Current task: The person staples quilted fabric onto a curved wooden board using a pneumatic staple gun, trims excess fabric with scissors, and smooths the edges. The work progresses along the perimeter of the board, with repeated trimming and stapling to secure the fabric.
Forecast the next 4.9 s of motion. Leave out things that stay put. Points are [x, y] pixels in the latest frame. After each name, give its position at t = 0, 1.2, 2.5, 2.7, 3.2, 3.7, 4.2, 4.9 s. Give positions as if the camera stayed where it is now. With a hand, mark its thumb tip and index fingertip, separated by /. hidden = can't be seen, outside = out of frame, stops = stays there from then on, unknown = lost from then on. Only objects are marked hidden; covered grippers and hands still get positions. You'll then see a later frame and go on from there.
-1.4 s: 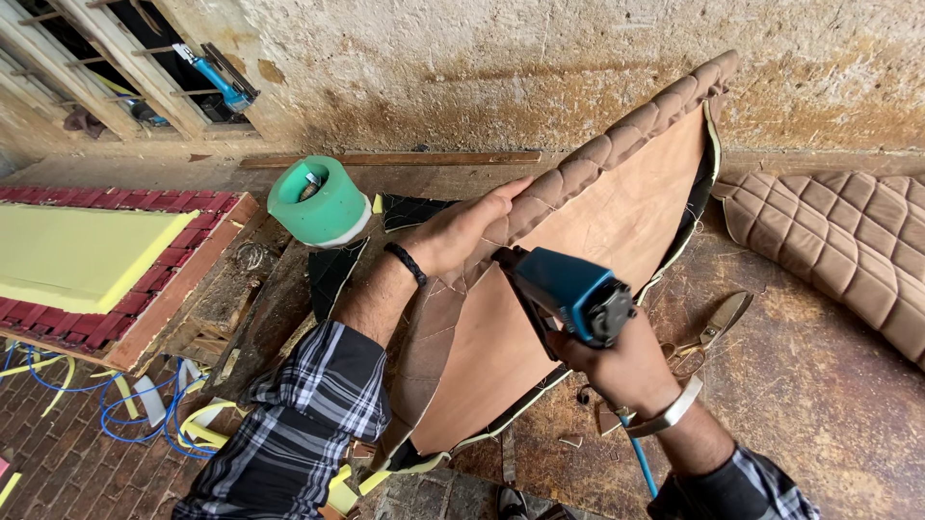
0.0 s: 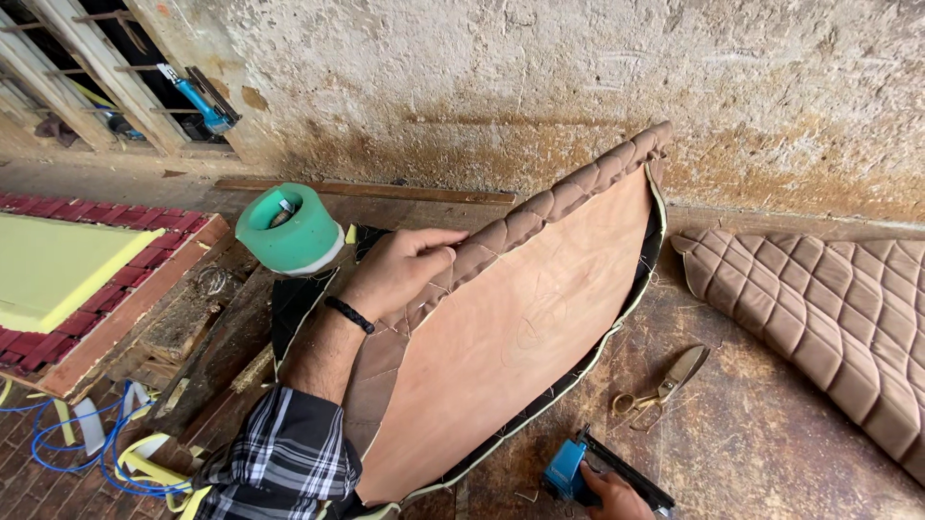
wooden board covered with brown quilted fabric: [513, 321] [477, 351] [459, 352] [443, 370] [512, 349] [490, 343] [492, 367] [492, 364]
blue pneumatic staple gun: [590, 474] [543, 481] [543, 481] [543, 481] [568, 501] [580, 510] [587, 516] [668, 253]
left hand: [446, 257]/[458, 238] [359, 326]/[357, 326] [284, 506]/[339, 463] [413, 294]/[426, 263] [572, 186]/[606, 210] [569, 234]/[579, 183] [557, 258]/[574, 180] [557, 257]/[576, 179]
right hand: [589, 511]/[579, 460] [534, 484]/[529, 493] [497, 255]/[508, 213] [507, 281]/[513, 244] [603, 230]/[577, 254] [585, 237]/[564, 244] outside/[596, 495] [648, 273]/[648, 267]

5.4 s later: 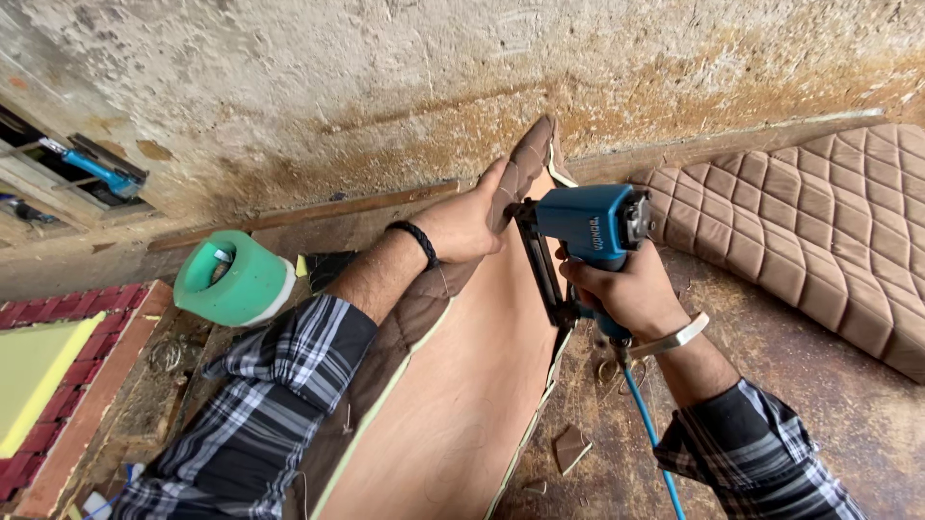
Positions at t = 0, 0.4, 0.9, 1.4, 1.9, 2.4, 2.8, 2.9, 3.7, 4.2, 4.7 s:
wooden board covered with brown quilted fabric: [455, 376] [453, 366] [427, 359] [401, 376] [404, 358] [418, 379] [429, 381] [425, 382] [416, 386] [407, 375] [399, 364]
blue pneumatic staple gun: [581, 243] [581, 275] [557, 436] [563, 433] [567, 430] [572, 428] [547, 368] [536, 313] [489, 285] [536, 358] [519, 483]
left hand: [499, 251]/[496, 151] [492, 258]/[490, 151] [431, 195]/[427, 176] [366, 231]/[414, 223] [411, 254]/[389, 199] [404, 269]/[385, 193] [416, 284]/[400, 203] [418, 283]/[401, 202] [420, 309]/[387, 201] [417, 298]/[375, 229] [276, 350]/[344, 312]
right hand: [566, 265]/[567, 253] [564, 305]/[572, 305] [532, 419]/[535, 393] [407, 236]/[403, 265] [416, 265]/[408, 286] [565, 461]/[577, 422] [539, 383]/[548, 366] [533, 329]/[530, 318] [473, 294]/[485, 293] [537, 381]/[544, 368] [411, 336]/[378, 403]

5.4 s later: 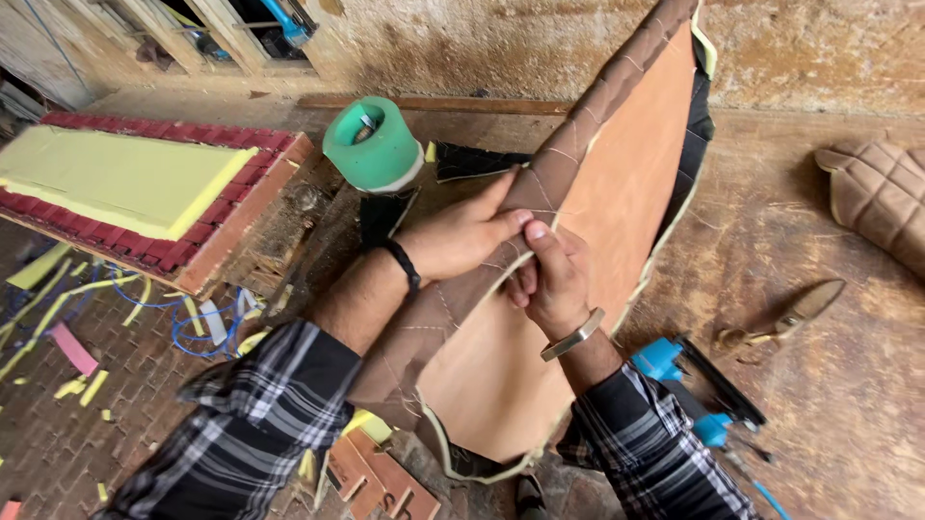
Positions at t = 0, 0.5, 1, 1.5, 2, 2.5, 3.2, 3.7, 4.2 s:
wooden board covered with brown quilted fabric: [542, 267] [570, 276] [568, 282] [558, 284] [581, 276] [556, 256] [571, 258] [575, 266] [573, 271]
blue pneumatic staple gun: [688, 387] [673, 370] [706, 265] [675, 259] [659, 308] [607, 340] [573, 357] [549, 387] [638, 331]
left hand: [524, 216]/[512, 162] [525, 251]/[533, 155] [531, 255]/[530, 174] [531, 266]/[524, 168] [535, 280]/[517, 194] [474, 303]/[462, 218] [483, 271]/[484, 213] [479, 260]/[485, 218] [493, 282]/[493, 231]
right hand: [533, 228]/[516, 247] [657, 393]/[667, 360] [668, 294]/[669, 257] [627, 278]/[626, 260] [619, 339]/[612, 285] [583, 358]/[578, 313] [560, 378]/[559, 340] [549, 414]/[547, 387] [610, 344]/[606, 307]

